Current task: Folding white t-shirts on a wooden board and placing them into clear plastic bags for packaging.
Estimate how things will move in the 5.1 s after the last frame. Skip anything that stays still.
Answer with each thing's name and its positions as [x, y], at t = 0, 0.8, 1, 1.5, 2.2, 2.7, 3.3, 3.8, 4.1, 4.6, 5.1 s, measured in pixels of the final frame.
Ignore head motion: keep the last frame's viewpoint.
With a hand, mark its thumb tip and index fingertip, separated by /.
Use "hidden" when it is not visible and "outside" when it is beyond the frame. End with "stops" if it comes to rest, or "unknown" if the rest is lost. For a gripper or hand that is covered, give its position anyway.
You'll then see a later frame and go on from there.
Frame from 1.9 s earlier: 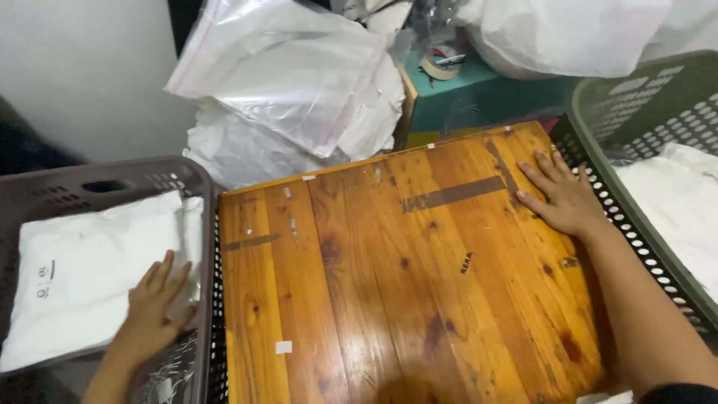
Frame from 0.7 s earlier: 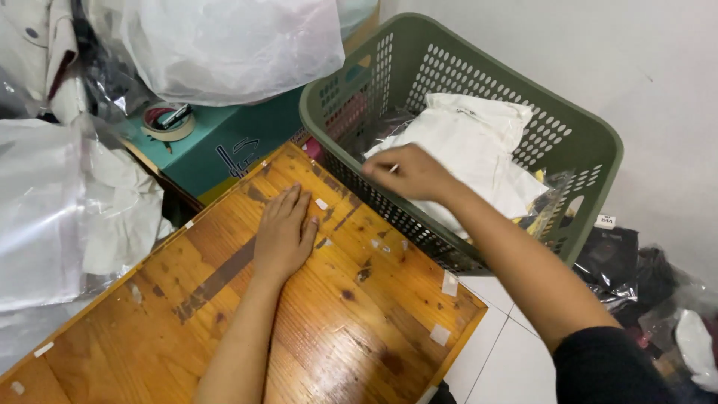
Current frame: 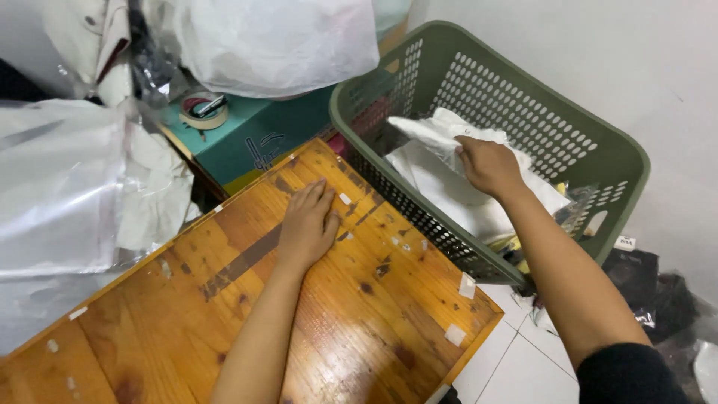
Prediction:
folded white t-shirt: [449, 140] [380, 198] [382, 208] [370, 230] outside outside outside outside stops
clear plastic bag: [449, 140] [380, 198] [382, 208] [370, 230] outside outside outside outside stops
left hand: [336, 215]/[335, 192] [306, 247]/[311, 221] [322, 247]/[329, 222] [317, 273]/[310, 250] outside outside outside outside outside outside outside
right hand: [463, 151]/[459, 140] [378, 260]/[363, 236] [345, 309]/[329, 284] [355, 324]/[339, 298] outside outside outside outside outside outside outside

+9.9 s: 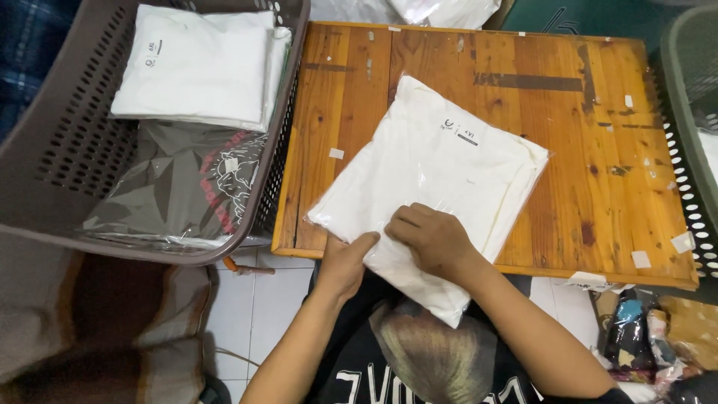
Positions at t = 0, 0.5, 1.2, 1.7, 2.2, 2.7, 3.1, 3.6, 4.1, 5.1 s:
left hand: [385, 233]/[363, 201] [384, 231]/[361, 202] [384, 233]/[363, 202] [384, 231]/[364, 202] [381, 233]/[361, 202] [386, 234]/[361, 201] [387, 232]/[352, 205] [420, 260]/[429, 248] [421, 257]/[422, 259] [428, 262]/[430, 248]
right hand: [397, 231]/[398, 238] [394, 234]/[394, 240] [400, 230]/[393, 239] [390, 231]/[392, 237] [398, 227]/[396, 235] [402, 235]/[398, 241] [427, 223]/[420, 229] [443, 262]/[445, 253] [445, 263]/[447, 257] [450, 265]/[453, 259]

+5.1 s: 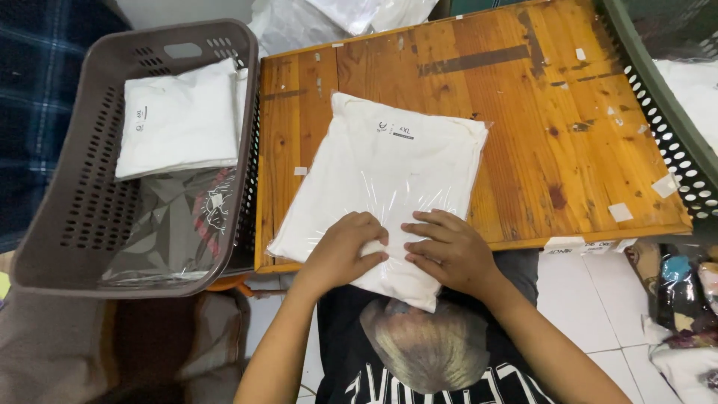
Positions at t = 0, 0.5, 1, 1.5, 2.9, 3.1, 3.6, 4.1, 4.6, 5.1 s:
left hand: [385, 256]/[386, 243] [383, 259]/[385, 246] [374, 254]/[385, 244] [376, 256]/[385, 247] [372, 254]/[381, 254] [374, 254]/[382, 253] [379, 248]/[381, 252] [373, 245]/[381, 250] [362, 243]/[375, 254] [368, 250]/[381, 255]

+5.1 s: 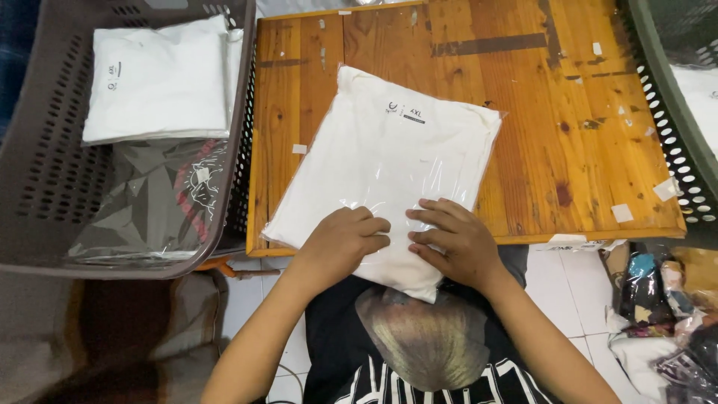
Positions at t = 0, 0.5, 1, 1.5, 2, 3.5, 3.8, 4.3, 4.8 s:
folded white t-shirt: [386, 176] [386, 175] [387, 176] [384, 178] [383, 181] [383, 185] [393, 184] [473, 136] [465, 120]
clear plastic bag: [386, 176] [386, 175] [387, 176] [384, 178] [383, 181] [383, 185] [393, 184] [473, 136] [465, 120]
small white sticker: hidden hidden [257, 238] [258, 253] stops
left hand: [374, 237]/[386, 243] [351, 231]/[365, 246] [237, 224]/[241, 229] [250, 251]/[248, 248] [251, 258]/[253, 259] [297, 298]/[256, 250] [354, 266]/[335, 219] [341, 276]/[301, 239] [330, 241]/[305, 201]
right hand: [408, 243]/[414, 240] [408, 244]/[415, 240] [407, 244]/[414, 240] [407, 245]/[411, 240] [405, 245]/[412, 242] [480, 203]/[521, 168] [478, 143]/[534, 131] [570, 86]/[569, 68] [395, 193]/[369, 148]

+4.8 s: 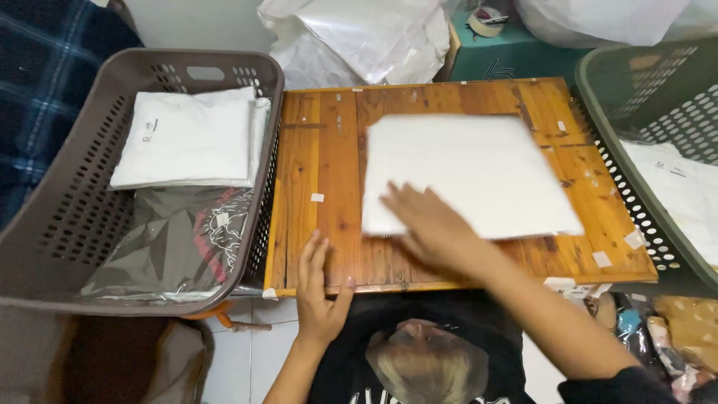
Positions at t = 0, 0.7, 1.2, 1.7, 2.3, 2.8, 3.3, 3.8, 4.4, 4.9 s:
folded white t-shirt: [462, 176] [434, 211] [430, 223] [436, 227] [436, 235] [434, 238] [436, 237] [436, 237] [482, 191] [492, 191]
clear plastic bag: [462, 176] [434, 211] [430, 223] [442, 230] [440, 235] [442, 239] [443, 238] [436, 237] [276, 206] [153, 223]
left hand: [348, 277]/[328, 240] [404, 297]/[409, 267] [386, 309]/[404, 284] [385, 308]/[403, 287] [396, 236]/[383, 200] [394, 237]/[381, 203] [356, 221]/[337, 203] [356, 221]/[350, 214] [212, 199]/[183, 179] [101, 259]/[70, 241]
right hand: [403, 237]/[381, 198] [505, 232]/[503, 213] [528, 256]/[528, 259] [577, 244]/[560, 252] [513, 206]/[513, 201] [546, 208]/[543, 209] [525, 219]/[521, 216] [491, 203]/[492, 195] [554, 150]/[561, 150] [544, 176]/[584, 151]

